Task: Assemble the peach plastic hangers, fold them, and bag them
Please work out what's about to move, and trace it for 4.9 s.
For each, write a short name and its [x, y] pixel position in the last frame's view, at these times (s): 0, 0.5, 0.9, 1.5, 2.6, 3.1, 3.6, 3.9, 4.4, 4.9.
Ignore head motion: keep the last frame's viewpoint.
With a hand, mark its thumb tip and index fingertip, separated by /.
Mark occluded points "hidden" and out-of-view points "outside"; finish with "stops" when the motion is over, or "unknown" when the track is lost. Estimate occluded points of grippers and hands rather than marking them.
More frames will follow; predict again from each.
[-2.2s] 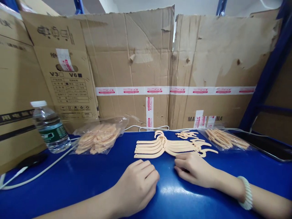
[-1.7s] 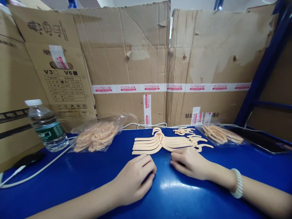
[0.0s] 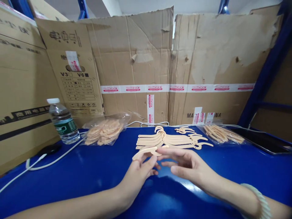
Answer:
peach plastic hanger: [163, 142] [163, 142] [163, 141] [166, 144] [177, 139] [177, 138] [172, 141] [173, 133] [167, 147] [165, 151]
peach hanger end piece: [147, 151] [138, 145] [128, 141] [130, 139] [137, 137] [138, 138] [132, 138] [131, 140] [129, 161] [124, 163]
left hand: [159, 156]/[159, 153] [147, 142]/[146, 150] [144, 139]/[139, 147] [143, 138]/[140, 140] [146, 141]/[143, 145] [146, 143]/[142, 145] [144, 145]/[137, 145] [145, 142]/[138, 144] [168, 206]/[175, 185] [162, 193]/[166, 164]
right hand: [170, 171]/[159, 150] [171, 165]/[164, 143] [171, 155]/[166, 141] [176, 148]/[177, 149] [182, 139]/[181, 141] [182, 140]/[180, 142] [178, 145]/[176, 147] [180, 141]/[177, 138] [177, 152]/[173, 153] [176, 155]/[174, 157]

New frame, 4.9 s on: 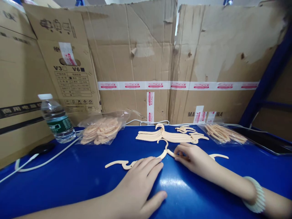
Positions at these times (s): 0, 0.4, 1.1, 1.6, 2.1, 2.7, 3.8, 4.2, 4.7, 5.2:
peach hanger end piece: [122, 164] [124, 154] stops
peach hanger end piece: hidden hidden hidden hidden hidden hidden hidden [172, 126] [140, 151] [130, 144]
left hand: [163, 197]/[168, 166] [161, 185]/[165, 161] [151, 172]/[158, 179] [153, 174]/[158, 180] [158, 180]/[165, 169] [154, 173]/[160, 178] [154, 182]/[164, 181] [162, 177]/[166, 167] [151, 150]/[149, 154] [146, 146]/[140, 149]
right hand: [177, 156]/[176, 157] [183, 152]/[180, 151] [186, 149]/[187, 152] [179, 173]/[171, 173] [178, 173]/[170, 174] [177, 163]/[171, 165] unknown

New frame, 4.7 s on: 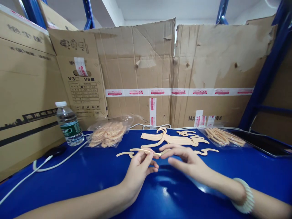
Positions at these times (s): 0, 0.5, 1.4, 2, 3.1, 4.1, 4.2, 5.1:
peach plastic hanger: [164, 138] [164, 136] [181, 147] [177, 153] [169, 153] stops
peach hanger end piece: [146, 151] [137, 145] [133, 147] [130, 149] [126, 163] [130, 155] stops
left hand: [156, 150]/[154, 155] [151, 146]/[146, 150] [145, 151]/[141, 156] [144, 154]/[136, 157] [157, 200]/[165, 176] [155, 185]/[159, 166] [154, 185]/[158, 166] [153, 185]/[160, 169]
right hand: [169, 156]/[162, 154] [176, 142]/[176, 142] [189, 149]/[187, 149] [186, 154]/[185, 155] [186, 161]/[186, 162] [188, 157]/[183, 154] [188, 156]/[183, 154] [189, 154]/[182, 153]

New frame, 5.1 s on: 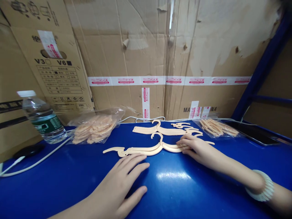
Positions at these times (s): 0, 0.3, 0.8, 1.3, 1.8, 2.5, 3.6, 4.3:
left hand: [143, 186]/[151, 167] [139, 181]/[151, 182] [134, 180]/[140, 190] [136, 179]/[142, 189] [135, 180]/[142, 190] [136, 180]/[142, 189] [140, 174]/[145, 175] [139, 173]/[145, 177]
right hand: [183, 148]/[176, 147] [181, 152]/[177, 155] [181, 166]/[178, 171] [201, 145]/[191, 138] [202, 147]/[194, 143] [205, 147]/[195, 141] [181, 124]/[180, 124] [173, 124]/[174, 121]

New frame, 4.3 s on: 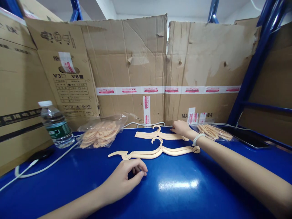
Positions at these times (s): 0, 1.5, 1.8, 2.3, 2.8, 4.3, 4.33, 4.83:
peach plastic hanger: [158, 134] [158, 134] [158, 134] [158, 133] [166, 127] [164, 146] [163, 145] [170, 129]
peach hanger end piece: hidden [142, 159] [137, 158] [125, 149] [118, 145] [118, 147] [118, 147] [123, 137]
left hand: [142, 173]/[147, 176] [150, 166]/[152, 159] [148, 161]/[144, 165] [139, 152]/[136, 153] [131, 146]/[129, 148] [134, 150]/[127, 154] [133, 150]/[127, 154] [143, 167]/[146, 167]
right hand: [172, 129]/[174, 127] [154, 160]/[156, 159] [157, 150]/[157, 151] [170, 137]/[169, 138] [177, 137]/[175, 137] [177, 152]/[174, 153] [177, 152]/[174, 154] [179, 144]/[178, 142]

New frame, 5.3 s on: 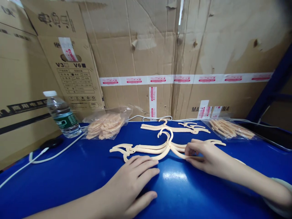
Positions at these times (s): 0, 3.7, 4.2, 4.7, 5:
left hand: [155, 194]/[166, 174] [153, 193]/[163, 180] stops

